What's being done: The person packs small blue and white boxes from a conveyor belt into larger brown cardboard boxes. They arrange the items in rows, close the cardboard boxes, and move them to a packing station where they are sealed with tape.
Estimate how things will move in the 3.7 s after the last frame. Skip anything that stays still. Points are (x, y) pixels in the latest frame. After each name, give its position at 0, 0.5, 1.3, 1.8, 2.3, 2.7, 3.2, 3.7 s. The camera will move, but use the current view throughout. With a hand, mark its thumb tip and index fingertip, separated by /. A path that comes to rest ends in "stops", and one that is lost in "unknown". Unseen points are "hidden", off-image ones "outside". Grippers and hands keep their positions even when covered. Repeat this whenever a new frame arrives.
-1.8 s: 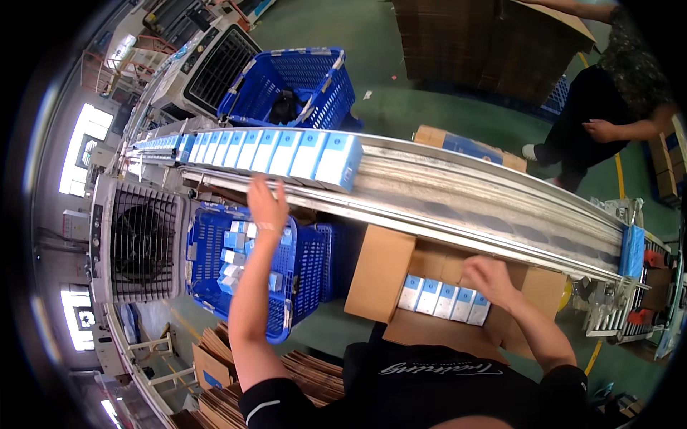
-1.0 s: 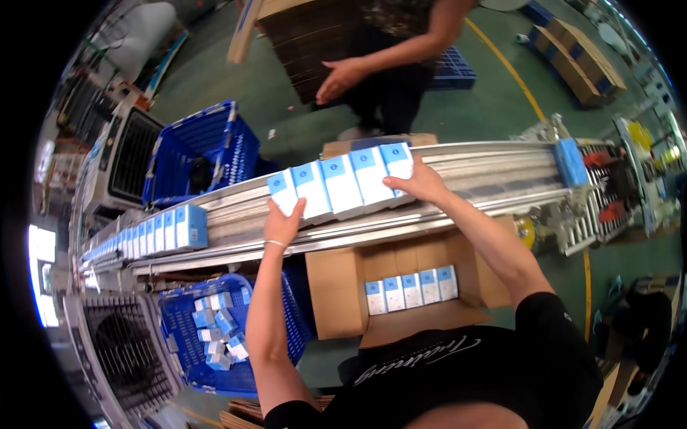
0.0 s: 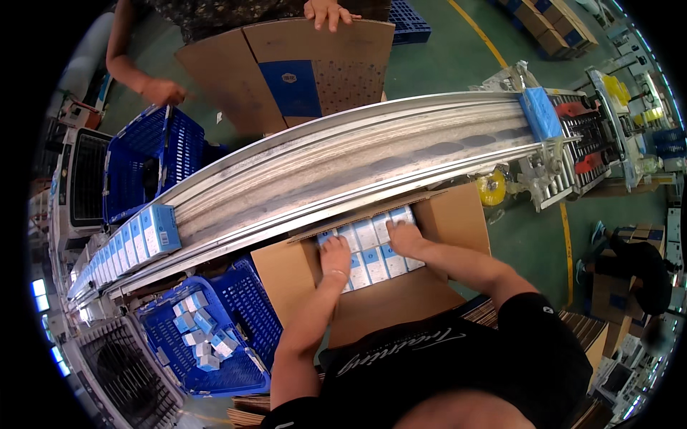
small blue and white box: hidden (134, 243) (199, 199) (245, 184) (166, 362) hidden hidden hidden
small blue and white box: hidden hidden (142, 246) (142, 246) (142, 246) (185, 209) (380, 126) (426, 119)
small blue and white box: hidden (123, 251) (173, 215) (250, 193) (250, 193) (250, 193) (260, 181) hidden
row of five blue and white boxes: hidden (154, 230) (242, 177) (307, 152) (337, 143) (338, 142) (320, 159) (320, 159)
left hand: (350, 254)/(337, 237) (292, 243)/(285, 235) (194, 204)/(178, 207) (254, 204)/(254, 184) (173, 356)/(159, 357) (192, 220)/(171, 222) (273, 187)/(246, 177) (176, 367)/(152, 377)
right hand: (394, 238)/(391, 226) (351, 185)/(347, 181) (326, 165)/(336, 150) (390, 131)/(399, 124) (371, 121)/(383, 113) (384, 120)/(389, 114) (406, 139)/(397, 123) (446, 104)/(463, 95)

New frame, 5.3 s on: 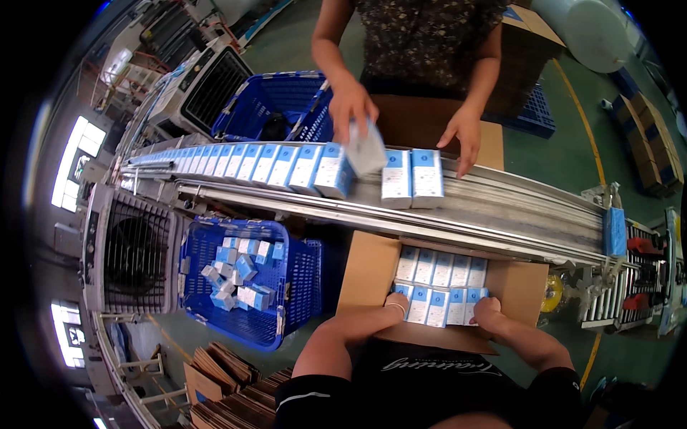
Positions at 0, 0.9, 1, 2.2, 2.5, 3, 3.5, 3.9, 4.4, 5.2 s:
small blue and white box: hidden hidden hidden (291, 164) (304, 167) (198, 276) hidden hidden hidden hidden
row of five blue and white boxes: hidden hidden hidden (350, 174) (350, 174) (350, 174) (350, 174) (449, 180) (497, 190) (477, 277)
left hand: (399, 308)/(395, 305) (388, 286)/(375, 273) (388, 287)/(376, 274) (303, 182)/(290, 176) (312, 175)/(297, 166) (215, 257)/(202, 256) (338, 178)/(328, 170) (383, 177)/(361, 161) (437, 196)/(406, 171) (403, 270)/(393, 257)
right hand: (469, 327)/(479, 313) (482, 293)/(485, 284) (483, 292)/(486, 283) (453, 300)/(455, 277) (452, 294)/(454, 277) (476, 276)/(477, 263) (463, 285)/(464, 272) (526, 213)/(530, 207) (521, 217)/(542, 199) (515, 299)/(534, 271)

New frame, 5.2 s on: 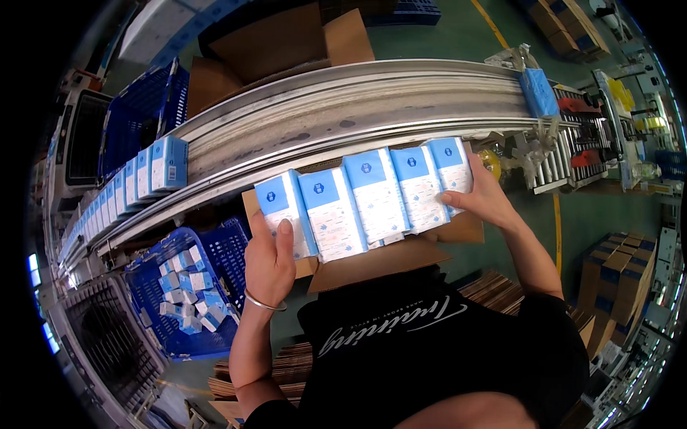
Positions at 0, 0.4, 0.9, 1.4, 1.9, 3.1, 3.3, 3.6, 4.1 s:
row of five blue and white boxes: (370, 196) (363, 192) (361, 189) stops
row of five blue and white boxes: hidden (146, 171) (146, 171) (146, 171) (208, 135) (368, 236) stops
row of five blue and white boxes: hidden hidden hidden hidden hidden (162, 168) (162, 168) (162, 168) (188, 157)
left hand: (286, 222)/(275, 210) (338, 220)/(304, 210) (348, 197)/(331, 197) (287, 183)/(281, 178) (193, 152)/(173, 162) (328, 264)/(312, 258) (328, 260)/(314, 257) (340, 232)/(326, 218) (147, 186)/(135, 194)
right hand: (440, 198)/(454, 157) (411, 198)/(431, 161) (391, 187)/(409, 160) (385, 215)/(378, 192) (342, 112)/(349, 102) (427, 235)/(437, 215) (428, 230)/(436, 215) (365, 196)/(366, 182) (323, 127)/(325, 122)

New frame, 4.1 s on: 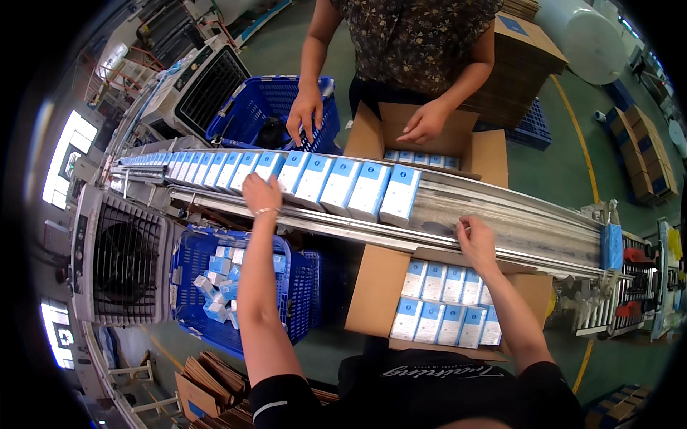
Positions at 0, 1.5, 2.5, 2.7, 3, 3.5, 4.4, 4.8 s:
brown cardboard box: (449, 306) (449, 306) (454, 310) (449, 311) (453, 314) (455, 311) (593, 332) (617, 290)
row of five blue and white boxes: (340, 184) (510, 248) (465, 293) (465, 293) (465, 293) hidden hidden hidden
left hand: (280, 178)/(262, 176) (460, 275)/(418, 203) (379, 305)/(362, 296) (429, 326)/(430, 306) (440, 293)/(456, 278) (390, 273)/(388, 271) (567, 309)/(569, 315) (606, 286)/(597, 286)
right hand: (461, 226)/(463, 223) (550, 268)/(580, 242) (528, 317)/(547, 302) (470, 327)/(487, 295) (471, 347)/(475, 325) (510, 305)/(516, 300) (627, 327)/(624, 332) (615, 291)/(622, 283)

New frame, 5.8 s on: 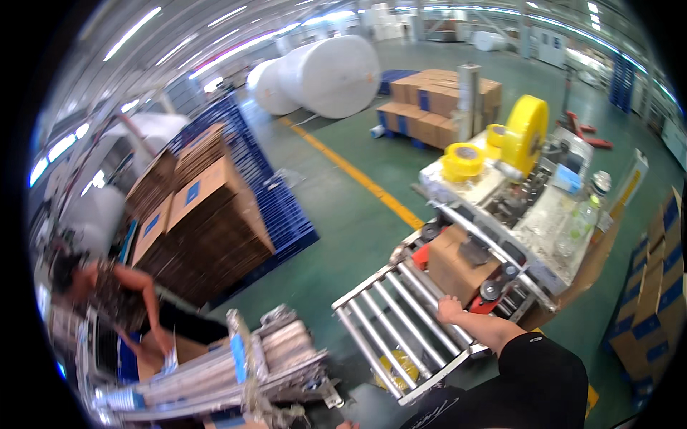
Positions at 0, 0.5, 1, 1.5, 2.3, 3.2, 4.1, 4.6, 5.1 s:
left hand: (360, 425)/(354, 420) outside unknown
right hand: (437, 316)/(441, 306) outside outside outside (183, 427)/(180, 416) outside outside outside (242, 423)/(241, 409)

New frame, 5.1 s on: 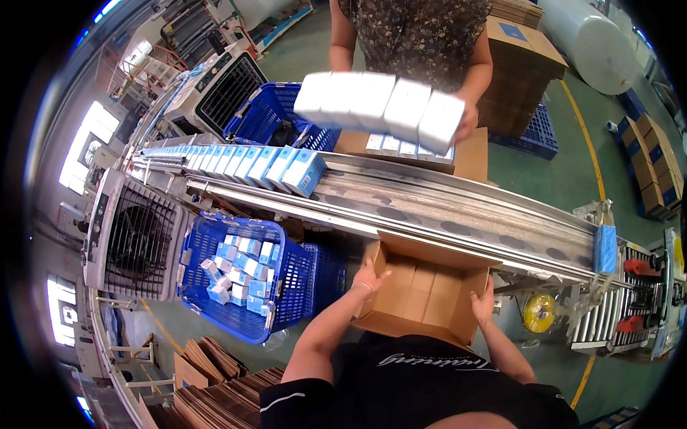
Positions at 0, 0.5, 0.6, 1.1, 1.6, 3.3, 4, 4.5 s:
row of five blue and white boxes: (265, 166) (265, 166) (265, 166) (265, 166) (265, 166) (416, 306) (414, 298) (414, 298)
left hand: (384, 274)/(368, 259) (382, 278)/(374, 266) (378, 284)/(371, 272) (374, 282)/(366, 272) (368, 272)/(360, 268) (386, 311)/(369, 295) (340, 223)/(333, 219) (327, 182)/(310, 174)
right hand: (474, 293)/(488, 276) (480, 293)/(494, 274) (465, 285)/(473, 257) outside (448, 226)/(450, 210) (438, 329)/(465, 313) (430, 294)/(432, 289) (451, 220)/(452, 220)

